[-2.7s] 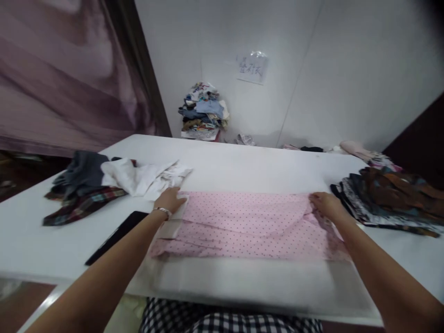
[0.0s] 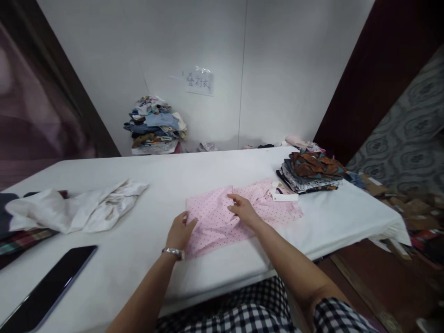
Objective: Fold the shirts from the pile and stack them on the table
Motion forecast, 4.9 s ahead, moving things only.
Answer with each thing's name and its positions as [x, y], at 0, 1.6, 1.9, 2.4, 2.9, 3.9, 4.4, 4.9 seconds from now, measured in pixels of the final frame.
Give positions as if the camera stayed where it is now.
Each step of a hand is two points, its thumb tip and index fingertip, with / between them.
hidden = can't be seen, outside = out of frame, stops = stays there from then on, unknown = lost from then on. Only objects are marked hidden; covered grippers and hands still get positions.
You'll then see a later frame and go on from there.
pink polka-dot shirt: [237, 216] [234, 215] [233, 217] [233, 217] [231, 214] [255, 209] [256, 211] [230, 233]
left hand: [195, 218]/[188, 212] [190, 212]/[180, 209] [191, 213]/[177, 210] [180, 219]/[175, 213] unknown
right hand: [229, 209]/[227, 197] [225, 211]/[224, 196] [223, 213]/[221, 198] [222, 212]/[219, 196] [212, 226]/[208, 216] [275, 218]/[277, 210] [274, 216]/[273, 217] [256, 215]/[256, 208]

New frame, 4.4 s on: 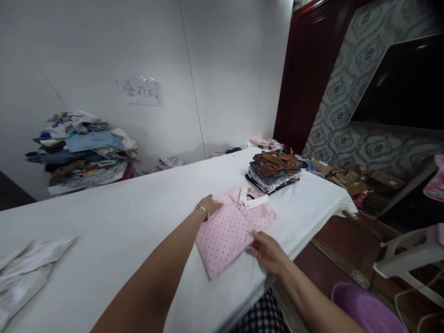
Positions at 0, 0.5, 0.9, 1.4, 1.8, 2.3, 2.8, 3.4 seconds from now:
pink polka-dot shirt: [232, 228] [205, 270] [188, 221] [191, 275] [190, 276] [193, 277] [187, 279] [187, 273]
left hand: [223, 205]/[214, 198] [183, 248]/[174, 239] [158, 221]/[130, 196] [149, 322]/[136, 288] [154, 282]/[144, 264] [152, 293]/[141, 273] [153, 292]/[141, 271] [191, 318]/[190, 279]
right hand: [250, 231]/[250, 231] [232, 237]/[231, 227] [220, 207]/[222, 190] [230, 267]/[223, 246] [219, 239]/[221, 217] [218, 235]/[219, 216] [212, 244]/[207, 227] [218, 274]/[216, 279]

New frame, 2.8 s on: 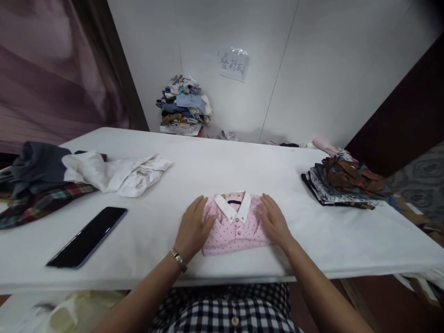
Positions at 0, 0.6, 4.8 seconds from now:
left hand: [215, 217]/[210, 200] [229, 250]/[236, 226] [190, 225]/[188, 212]
right hand: [259, 213]/[257, 198] [261, 235]/[256, 238] unknown

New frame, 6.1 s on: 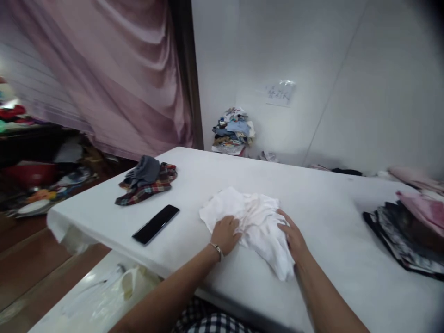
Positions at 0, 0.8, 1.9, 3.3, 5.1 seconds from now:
white shirt: [250, 223] [248, 224] [240, 220] [253, 237] [274, 214]
left hand: [240, 232]/[241, 223] [198, 204]/[195, 200] [188, 176]/[190, 172] [228, 207]/[234, 198] [303, 188]/[301, 185]
right hand: [278, 223]/[278, 210] [312, 214]/[307, 216] [339, 225]/[334, 221] [322, 253]/[324, 231] [318, 230]/[330, 222]

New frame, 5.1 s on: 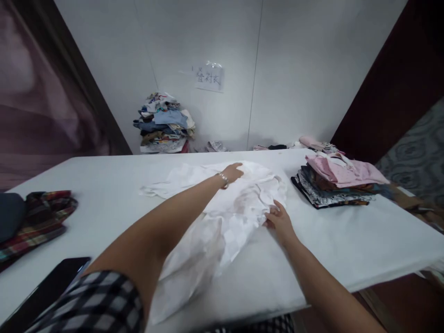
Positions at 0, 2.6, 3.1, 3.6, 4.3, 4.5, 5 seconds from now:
white shirt: [222, 215] [204, 224] [202, 226] [197, 219] [188, 221] [183, 225] [193, 232]
left hand: [246, 176]/[244, 173] [142, 266]/[149, 262] [154, 217]/[156, 221] [146, 183]/[147, 183] [137, 314]/[145, 282] [134, 305]/[149, 287] [103, 313]/[120, 287]

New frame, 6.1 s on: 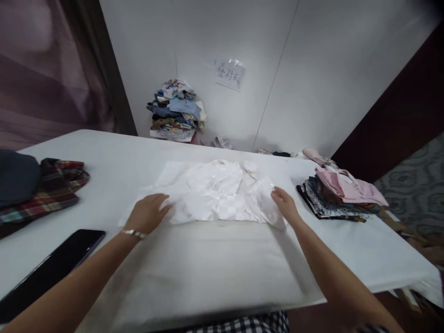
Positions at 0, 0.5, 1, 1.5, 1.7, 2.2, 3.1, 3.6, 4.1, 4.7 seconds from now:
white shirt: [215, 194] [218, 197] [225, 210] [223, 208] [223, 208] [226, 208] [240, 208] [229, 212] [219, 209] [216, 209]
left hand: [168, 203]/[167, 197] [149, 218]/[148, 219] [150, 250]/[148, 247] [173, 222]/[175, 211] [170, 221]/[172, 211] [235, 188]/[236, 183] [249, 159]/[246, 156] [199, 181]/[206, 180] [170, 209]/[174, 210] [156, 223]/[161, 222]
right hand: [272, 193]/[274, 187] [283, 218]/[283, 212] [306, 229]/[305, 221] [280, 222]/[279, 213] [280, 222]/[279, 213] [261, 221]/[260, 209] [261, 220]/[260, 207] [263, 220]/[261, 208] [279, 226]/[275, 214] [280, 225]/[274, 223]

